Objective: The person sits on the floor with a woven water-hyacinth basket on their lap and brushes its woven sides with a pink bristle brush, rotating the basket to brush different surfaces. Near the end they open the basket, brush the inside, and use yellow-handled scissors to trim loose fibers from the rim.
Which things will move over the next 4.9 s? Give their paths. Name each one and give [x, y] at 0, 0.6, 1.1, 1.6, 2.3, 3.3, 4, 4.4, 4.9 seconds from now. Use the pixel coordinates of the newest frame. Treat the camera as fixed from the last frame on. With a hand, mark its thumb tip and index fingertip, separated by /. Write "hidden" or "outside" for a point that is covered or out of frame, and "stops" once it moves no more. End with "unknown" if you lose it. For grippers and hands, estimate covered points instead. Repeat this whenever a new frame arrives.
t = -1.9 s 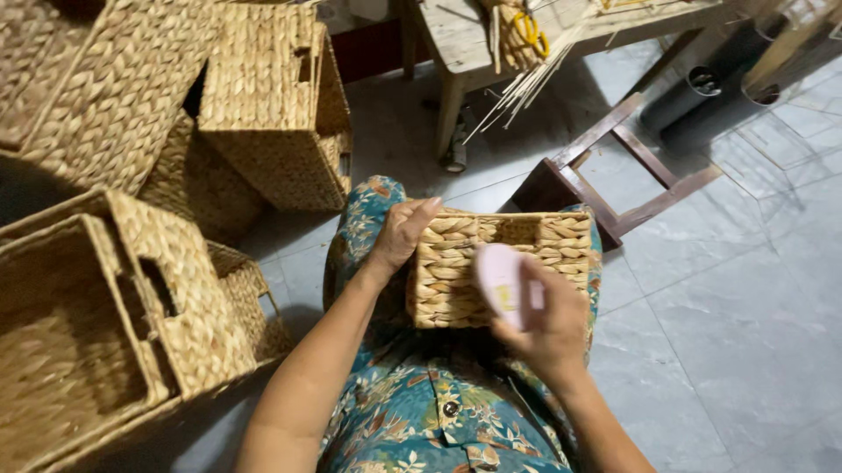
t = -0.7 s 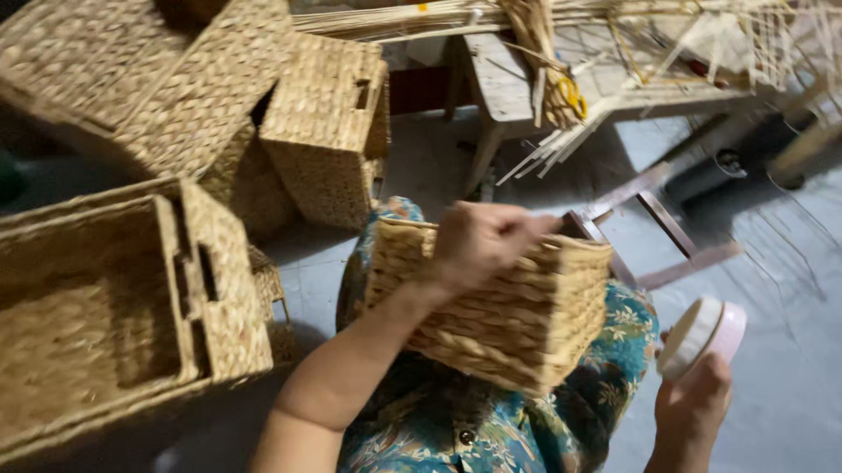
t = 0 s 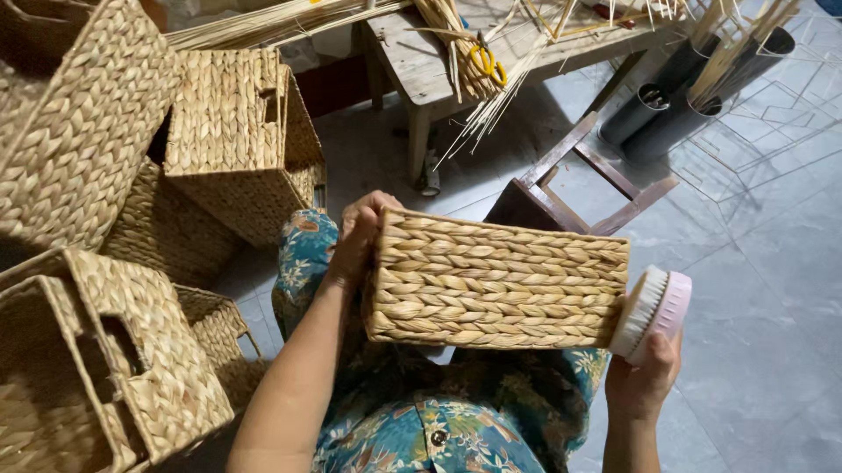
small woven water-hyacinth basket: [497, 282] [486, 282] [483, 286] [478, 282] [484, 284] [480, 281] stops
pink bristle brush: [653, 315] [372, 298] [554, 282] [552, 272] [472, 267] [603, 292] [521, 281] [466, 270] [602, 258]
left hand: [372, 209]/[394, 221] [373, 208]/[385, 232] [376, 213]/[374, 238] [372, 214]/[368, 240] [373, 213]/[367, 241] [374, 208]/[371, 238] [371, 209]/[367, 237] [373, 205]/[375, 231] [376, 207]/[378, 235]
right hand: [658, 339]/[650, 298] [380, 338]/[396, 266] [528, 302]/[587, 255] [534, 289]/[582, 238] [467, 303]/[501, 239] [570, 309]/[627, 272] [506, 304]/[551, 251] [450, 299]/[496, 244] [576, 273]/[628, 237]

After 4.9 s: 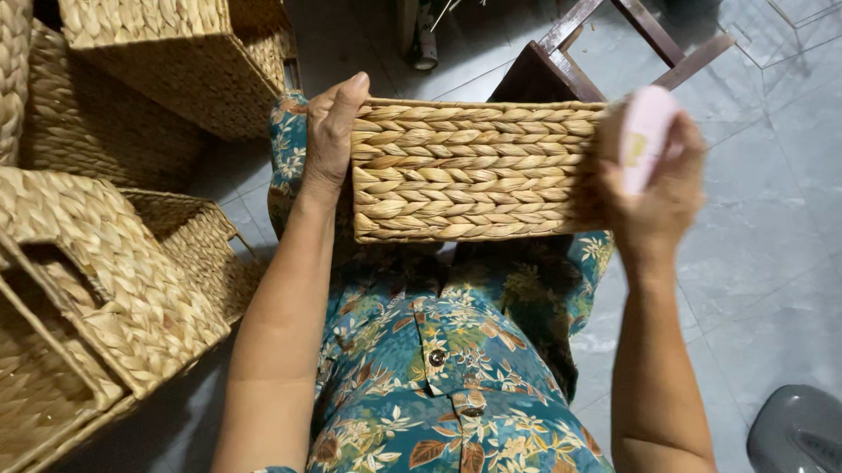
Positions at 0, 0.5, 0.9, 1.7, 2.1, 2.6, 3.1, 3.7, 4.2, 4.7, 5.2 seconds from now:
pink bristle brush: [639, 141] [353, 223] [647, 181] [628, 142] [394, 203] [640, 182] [375, 150] [466, 163] [603, 140] [348, 168] [641, 151]
left hand: [357, 78]/[363, 117] [345, 81]/[349, 119] [354, 82]/[358, 121] [356, 79]/[360, 120] [346, 78]/[354, 115] [355, 77]/[361, 116] [348, 67]/[364, 99] [354, 55]/[368, 97] [356, 62]/[366, 101] [340, 65]/[353, 101] [351, 68]/[360, 104]
right hand: [603, 159]/[677, 113] [367, 268]/[383, 185] [600, 201]/[680, 158] [590, 163]/[666, 112] [398, 243]/[434, 165] [595, 203]/[675, 164] [385, 201]/[414, 114] [453, 198]/[503, 129] [565, 166]/[639, 110] [354, 215]/[379, 130] [598, 172]/[685, 133]

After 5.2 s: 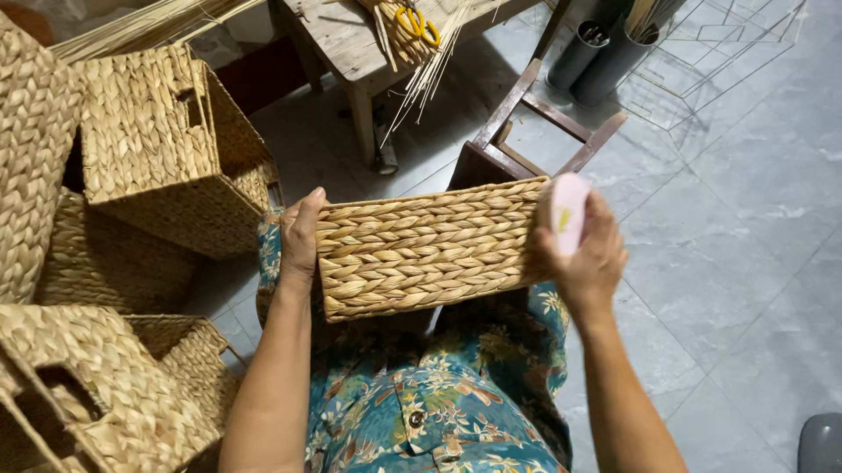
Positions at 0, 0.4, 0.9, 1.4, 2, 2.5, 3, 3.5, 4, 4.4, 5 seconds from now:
small woven water-hyacinth basket: [437, 250] [428, 241] [427, 245] [428, 245] [427, 243] [419, 246] [421, 234] [419, 244] stops
pink bristle brush: [564, 214] [339, 308] [537, 230] [406, 245] [335, 272] [548, 217] [334, 293] [500, 228] [410, 249] [461, 238] [536, 229]
left hand: [318, 188]/[329, 213] [306, 188]/[322, 211] [311, 186]/[331, 206] [304, 185]/[325, 205] [298, 189]/[322, 208] [304, 191]/[325, 209] [293, 189]/[315, 204] [305, 186]/[326, 203] stops
right hand: [536, 236]/[593, 195] [350, 348]/[353, 273] [514, 250]/[565, 205] [403, 280]/[426, 213] [340, 312]/[358, 237] [518, 239]/[573, 193] [337, 338]/[348, 261] [481, 256]/[531, 202] [409, 287]/[433, 220] [449, 261]/[488, 207] [504, 255]/[552, 204]

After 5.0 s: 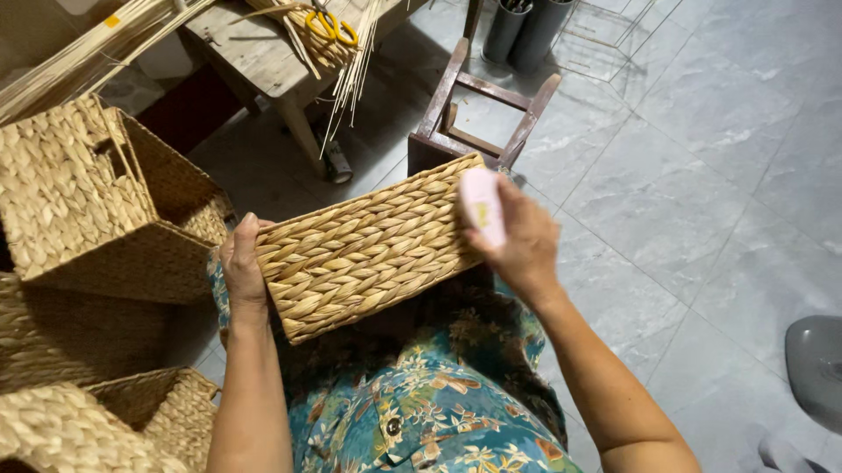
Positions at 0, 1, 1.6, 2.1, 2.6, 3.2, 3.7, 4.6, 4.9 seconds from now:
small woven water-hyacinth basket: [379, 248] [380, 247] [376, 248] [378, 224] [383, 242] [387, 228] [376, 230] stops
pink bristle brush: [482, 208] [429, 226] [483, 202] [539, 205] [519, 157] [279, 281] [400, 189] [298, 311] [438, 219]
left hand: [248, 217]/[275, 229] [244, 217]/[272, 230] [242, 212]/[272, 225] [234, 263]/[240, 212] [207, 215]/[222, 196] [250, 201]/[269, 199] [227, 201]/[272, 196] [259, 195]/[269, 187] [256, 197]/[266, 190]
right hand: [458, 240]/[491, 180] [421, 253]/[450, 190] [461, 231]/[503, 178] [552, 213]/[533, 193] [522, 171]/[525, 141] [299, 311]/[297, 241] [396, 226]/[420, 160] [331, 333]/[325, 267] [431, 252]/[458, 188]

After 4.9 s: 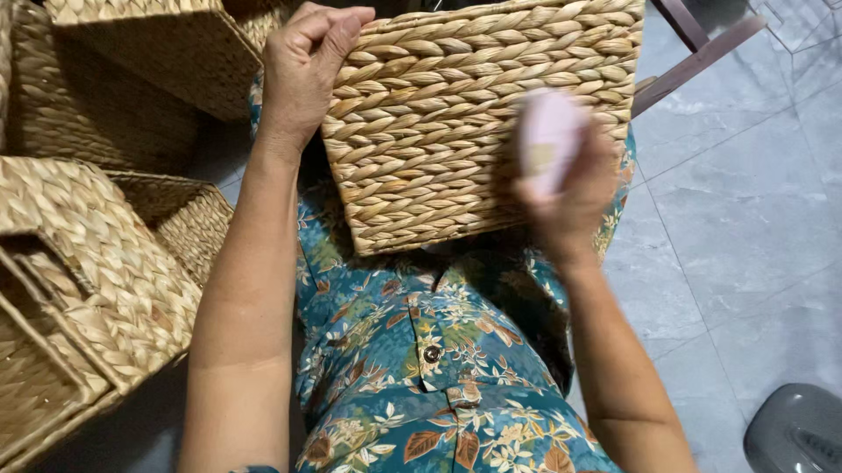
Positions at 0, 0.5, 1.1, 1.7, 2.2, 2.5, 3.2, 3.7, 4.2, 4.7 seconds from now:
pink bristle brush: [547, 143] [371, 226] [575, 167] [630, 112] [402, 124] [644, 53] [632, 42] [337, 163] [625, 107] [441, 179]
left hand: [358, 23]/[369, 19] [362, 23]/[371, 19] [367, 26]/[376, 20] [360, 27]/[371, 21] [352, 34]/[362, 26] [346, 20]/[376, 28] [273, 9]/[384, 25] [288, 7]/[380, 17] [359, 33]/[389, 19] [367, 42]/[378, 23]
right hand: [518, 177]/[595, 117] [388, 270]/[407, 197] [543, 196]/[617, 148] [581, 135]/[673, 88] [401, 170]/[446, 86] [590, 81]/[690, 31] [588, 76]/[688, 12] [352, 201]/[376, 123] [576, 133]/[668, 92] [437, 219]/[480, 153]

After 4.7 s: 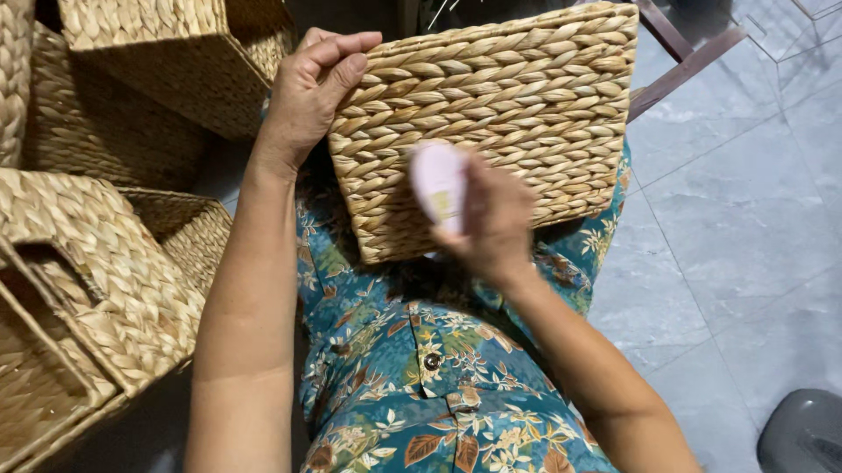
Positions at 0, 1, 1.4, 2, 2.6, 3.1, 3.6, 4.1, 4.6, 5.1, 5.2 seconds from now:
pink bristle brush: [441, 189] [588, 182] [432, 177] [470, 119] [470, 88] [580, 61] [360, 151] [652, 104] [374, 195] [568, 170] [480, 195]
left hand: [366, 60]/[377, 42] [358, 57]/[370, 45] [355, 54]/[367, 45] [355, 52]/[364, 50] [284, 32]/[371, 26] [280, 41]/[366, 15] [284, 40]/[372, 21] [330, 49]/[374, 29] [365, 68]/[369, 30] [365, 67]/[375, 36] [364, 66]/[372, 36]
right hand: [437, 228]/[477, 163] [548, 206]/[623, 162] [430, 210]/[478, 148] [460, 161]/[520, 90] [447, 125]/[512, 52] [548, 98]/[621, 36] [362, 192]/[396, 123] [606, 130]/[690, 90] [382, 237]/[410, 161] [533, 196]/[611, 155] [466, 224]/[518, 178]

